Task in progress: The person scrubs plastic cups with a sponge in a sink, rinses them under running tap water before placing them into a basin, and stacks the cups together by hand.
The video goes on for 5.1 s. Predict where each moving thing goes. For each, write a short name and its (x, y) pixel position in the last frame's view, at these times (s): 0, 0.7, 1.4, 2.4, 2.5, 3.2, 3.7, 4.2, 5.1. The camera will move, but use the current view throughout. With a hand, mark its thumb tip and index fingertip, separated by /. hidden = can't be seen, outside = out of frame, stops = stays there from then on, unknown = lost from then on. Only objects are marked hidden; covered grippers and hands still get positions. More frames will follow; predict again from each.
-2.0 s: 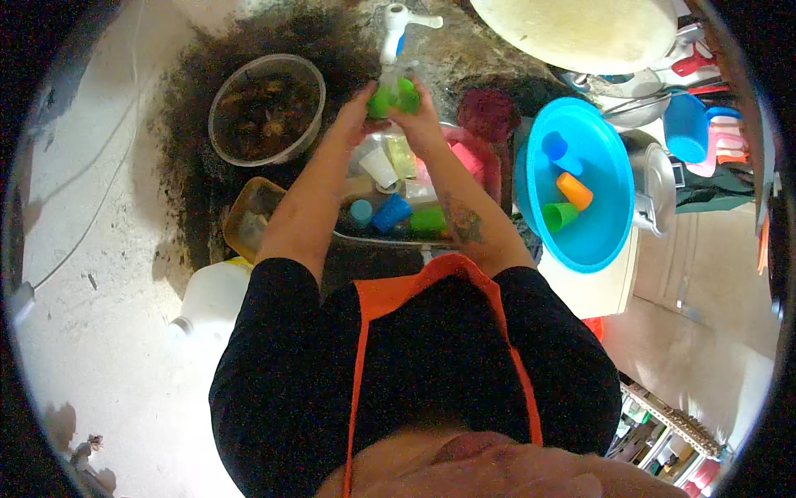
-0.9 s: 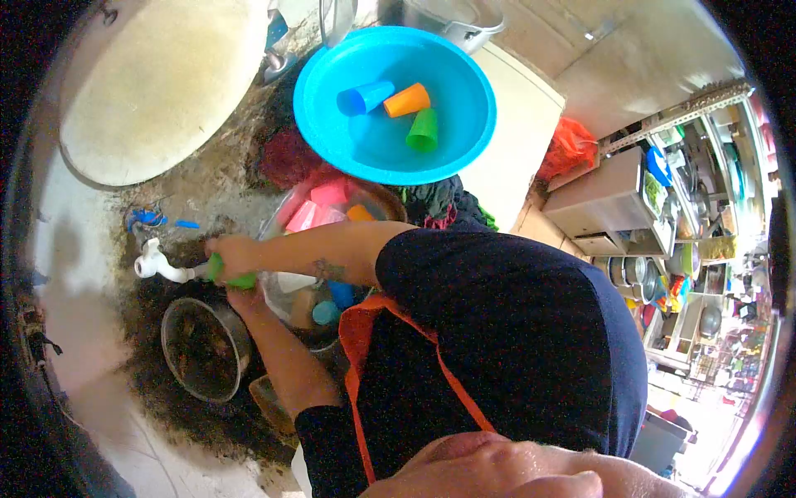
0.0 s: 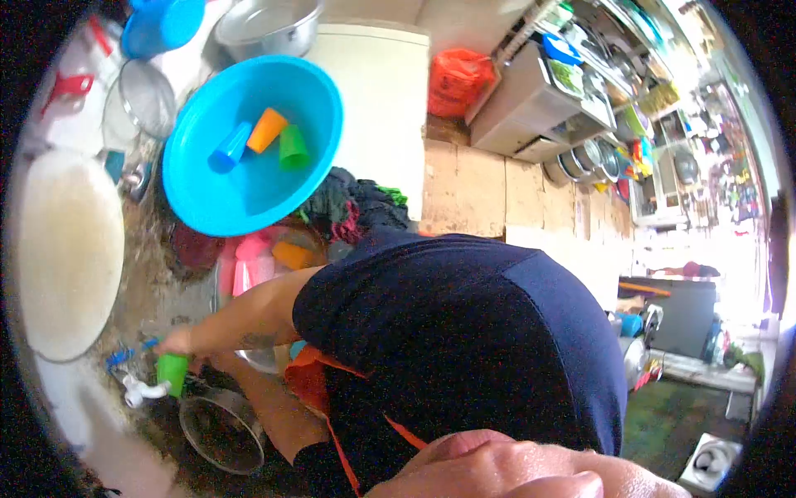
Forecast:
green plastic cup: (172, 372) (231, 118) (253, 201) stops
frosted clear plastic cup: (239, 341) (196, 340) (180, 359) (187, 370) (180, 366) (174, 360) (191, 292) (216, 203) (216, 203)
tan plastic cup: (281, 357) (281, 357) (281, 357) (280, 353) (287, 338) (243, 325) (224, 314) (198, 335) (199, 341)
left hand: (223, 334)/(214, 335) (187, 347)/(177, 349) (190, 382)/(195, 358) (232, 367)/(236, 358) (276, 352)/(273, 357) (241, 353)/(231, 362) (217, 337)/(211, 336) (182, 374)/(175, 368) (204, 359)/(212, 350)
right hand: (160, 362)/(171, 355) (209, 153)/(175, 179) (192, 373)/(157, 350) (200, 387)/(174, 369) (188, 388)/(163, 360) (183, 379)/(157, 361) (184, 312)/(186, 336) (202, 376)/(170, 365) (190, 367)/(164, 360)

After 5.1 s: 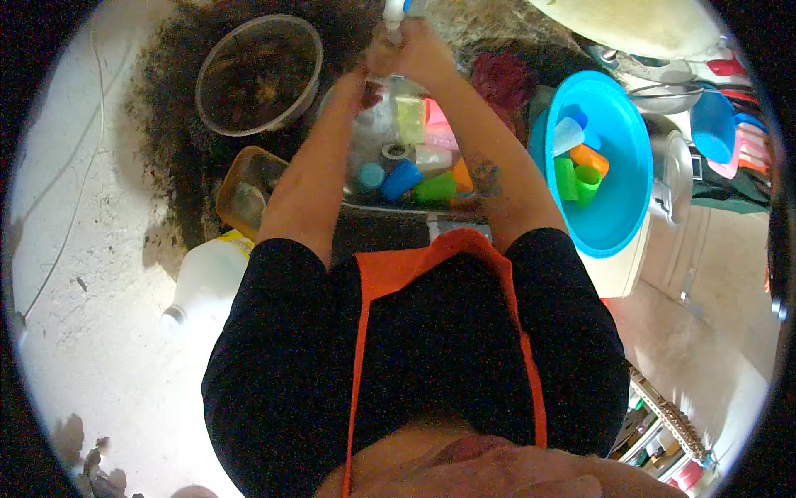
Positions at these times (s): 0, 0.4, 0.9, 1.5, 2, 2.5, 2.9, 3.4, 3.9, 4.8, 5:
tan plastic cup: (383, 55) (356, 129) hidden hidden (395, 102) (382, 85) (389, 75) (398, 62) (370, 114) (394, 104) hidden
teal plastic cup: (369, 177) (372, 178) (378, 73) (380, 54) (379, 34) (382, 43) (379, 56) (441, 105) (381, 58) (386, 48) (390, 73)
left hand: (371, 63)/(377, 73) (380, 181)/(370, 165) (364, 79)/(373, 67) (383, 88)/(379, 89) (378, 99)/(373, 103) (385, 98)/(389, 90) (399, 82)/(401, 71) (404, 85)/(391, 48) (368, 115)/(360, 95) (377, 83)/(400, 88) (367, 72)/(390, 65)
right hand: (384, 53)/(399, 18) (371, 51)/(383, 43) (367, 71)/(377, 52) (373, 76)/(392, 34) (369, 53)/(404, 10) (379, 57)/(405, 25) (398, 51)/(367, 58) (437, 123)/(444, 91) (374, 70)/(389, 37) (419, 35)/(403, 37) (406, 56)/(376, 73)

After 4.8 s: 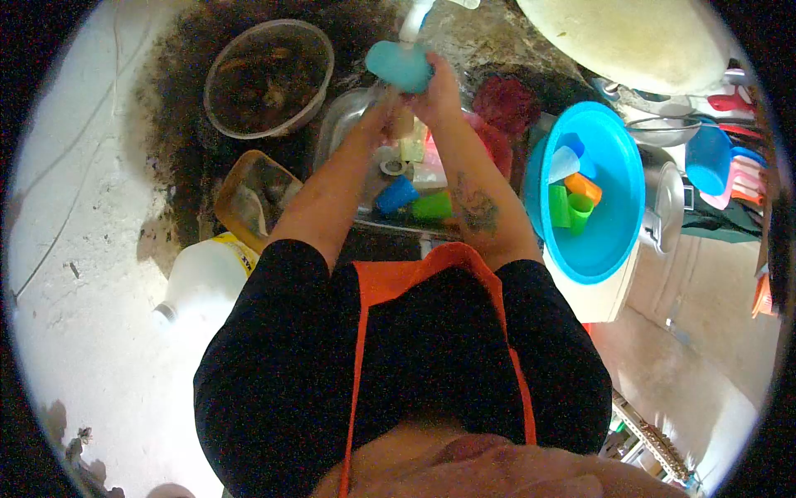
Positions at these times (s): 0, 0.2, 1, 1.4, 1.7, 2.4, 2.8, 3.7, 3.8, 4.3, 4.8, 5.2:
tan plastic cup: (399, 122) hidden hidden hidden (427, 112) (588, 179) stops
teal plastic cup: (398, 66) (400, 92) (397, 80) (395, 73) (481, 94) (556, 193) stops
dark blue plastic cup: (397, 195) (397, 195) (397, 195) (397, 195) (397, 195) (405, 197) (402, 118) (411, 88) (395, 84) (382, 144) (381, 121) (381, 121)
translucent pale pink cup: (447, 162) (447, 162) (447, 162) (447, 162) (447, 162) (447, 162) (447, 160) (431, 120) (428, 113) (408, 71) (409, 93) (413, 81)
left hand: (383, 99)/(406, 106) (375, 87)/(398, 82) (398, 104)/(421, 91) (393, 99)/(398, 108) (420, 80)/(435, 95) (409, 199)/(414, 186) (401, 132)/(392, 120) (396, 66)/(416, 87) (383, 71)/(409, 89) (376, 135)/(365, 129) (395, 72)/(400, 65) (396, 58)/(388, 45)
right hand: (430, 56)/(414, 56) (417, 76)/(386, 90) (387, 130)/(381, 95) (420, 49)/(405, 56) (497, 82)/(459, 90) (583, 148)/(607, 130) (453, 153)/(462, 150) (395, 116)/(402, 81) (394, 92)/(406, 65) (392, 81)/(419, 52) (425, 92)/(437, 79) (426, 58)/(403, 59)

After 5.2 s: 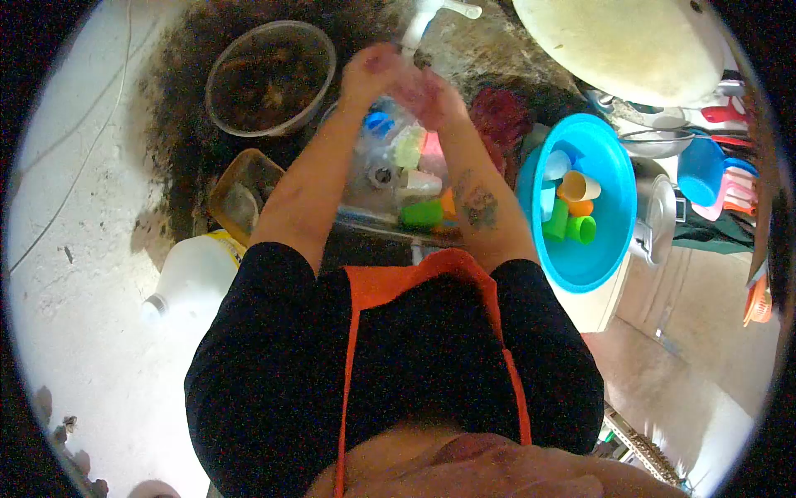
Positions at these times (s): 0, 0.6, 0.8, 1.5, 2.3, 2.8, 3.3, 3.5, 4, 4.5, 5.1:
dark blue plastic cup: (378, 123) (380, 127) (381, 128) (382, 131) (397, 111) (408, 98) (407, 97) (413, 109) (400, 91) (397, 92) (560, 133)
translucent pale pink cup: (412, 87) (391, 93) (391, 104) (410, 72) (411, 92) (572, 224) stops
translucent yellow-green cup: (408, 146) (408, 146) (408, 146) (408, 146) (408, 146) (408, 146) (408, 146) (408, 146) (410, 146) (405, 136) (400, 108)
left hand: (396, 64)/(389, 52) (372, 84)/(400, 92) (369, 96)/(389, 98) (376, 153)/(377, 135) (412, 125)/(404, 116) (407, 110)/(398, 88) (392, 70)/(390, 64) (430, 93)/(439, 77) (417, 117)/(417, 116) (403, 136)/(406, 130) (396, 123)/(400, 117)
right hand: (426, 66)/(403, 65) (391, 62)/(410, 49) (385, 86)/(400, 63) (379, 85)/(416, 52) (417, 86)/(392, 91) (461, 93)/(462, 79) (425, 90)/(421, 80) (427, 88)/(390, 94) (385, 106)/(393, 70) (379, 99)/(404, 69) (551, 118)/(540, 114)

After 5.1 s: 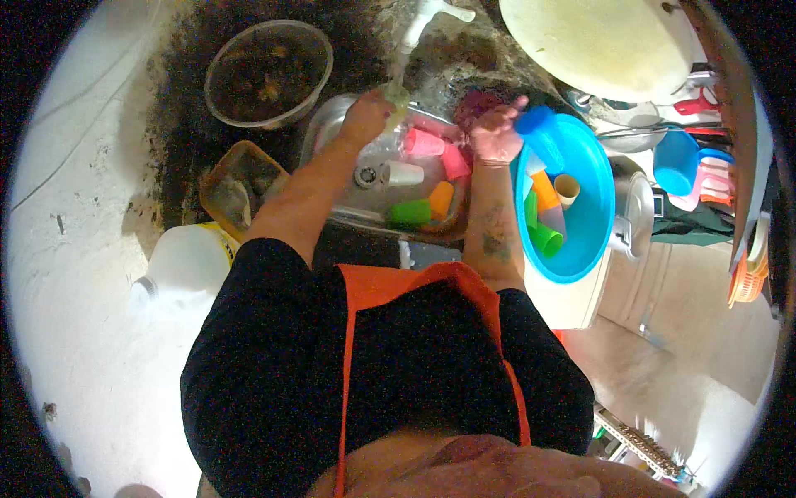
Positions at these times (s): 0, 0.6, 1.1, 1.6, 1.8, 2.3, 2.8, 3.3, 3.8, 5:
dark blue plastic cup: (540, 134) (569, 218) stops
translucent yellow-green cup: (392, 106) (399, 80) (402, 76) (383, 94) (405, 105) (402, 91) (379, 85) (426, 97) (586, 196) (586, 196)
frosted clear plastic cup: (402, 174) (402, 174) (415, 170) (421, 157) (413, 172) (396, 150) (377, 126) (402, 114) (449, 94) (421, 89)
orange plastic cup: (440, 199) (440, 199) (440, 199) (440, 199) (440, 199) (440, 199) hidden hidden hidden (421, 200)
bright pink plastic cup: (423, 143) (423, 143) (423, 143) (423, 143) (423, 143) (423, 143) (423, 143) (423, 143) (423, 143) (396, 152)
bright pink plastic cup: (454, 161) (454, 161) (454, 161) (454, 161) (454, 161) (454, 161) (454, 161) (454, 161) hidden (427, 148)
left hand: (386, 121)/(390, 116) (374, 139)/(370, 131) (420, 177)/(418, 174) (424, 161)/(426, 160) (419, 148)/(416, 142) (401, 141)/(401, 131) (373, 146)/(370, 139) (400, 113)/(389, 96) (418, 100)/(416, 47) (378, 85)/(395, 89)
right hand: (532, 114)/(523, 109) (393, 92)/(420, 56) (384, 91)/(409, 55) (411, 85)/(411, 80) (420, 97)/(390, 101) (400, 106)/(409, 65) (377, 106)/(397, 69) (441, 100)/(419, 94) (402, 112)/(428, 65) (431, 177)/(448, 167)

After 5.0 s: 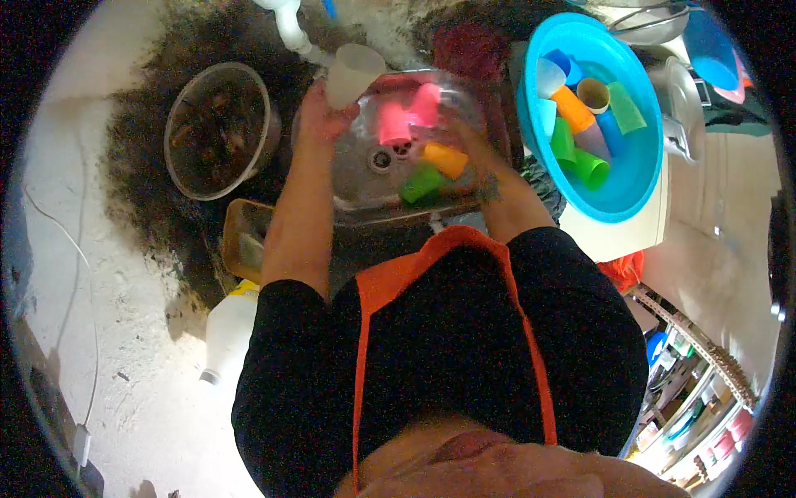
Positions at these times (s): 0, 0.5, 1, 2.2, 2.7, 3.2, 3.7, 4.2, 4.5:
frosted clear plastic cup: (352, 76) (338, 81) (352, 92) (407, 89) (341, 67) (326, 58) (319, 68) (316, 92) (377, 78)
green plastic cup: (420, 184) (388, 185) (388, 185) (343, 78) (319, 126) (344, 155) (347, 149) (340, 134) (333, 87)
orange plastic cup: (444, 159) (371, 131) (390, 145) stops
bright pink plastic cup: (394, 123) (343, 140) (321, 152) stops
bright pink plastic cup: (424, 106) (372, 109) (381, 124) (381, 124) (381, 124) (381, 124) (381, 124) (381, 124) hidden
left hand: (326, 79)/(346, 73) (307, 84)/(330, 72) (340, 106)/(353, 98) (355, 90)/(348, 79) (308, 111)/(332, 105) (332, 133)/(349, 125) (328, 131)/(345, 122) (324, 109)/(338, 104) (329, 89)/(352, 82)
right hand: (443, 134)/(458, 115) (371, 131)/(367, 87) (346, 121)/(338, 93) (408, 106)/(421, 92) (344, 95)/(346, 61) (317, 80)/(332, 28) (311, 83)/(330, 33) (325, 64)/(325, 66) (389, 67)/(345, 86)

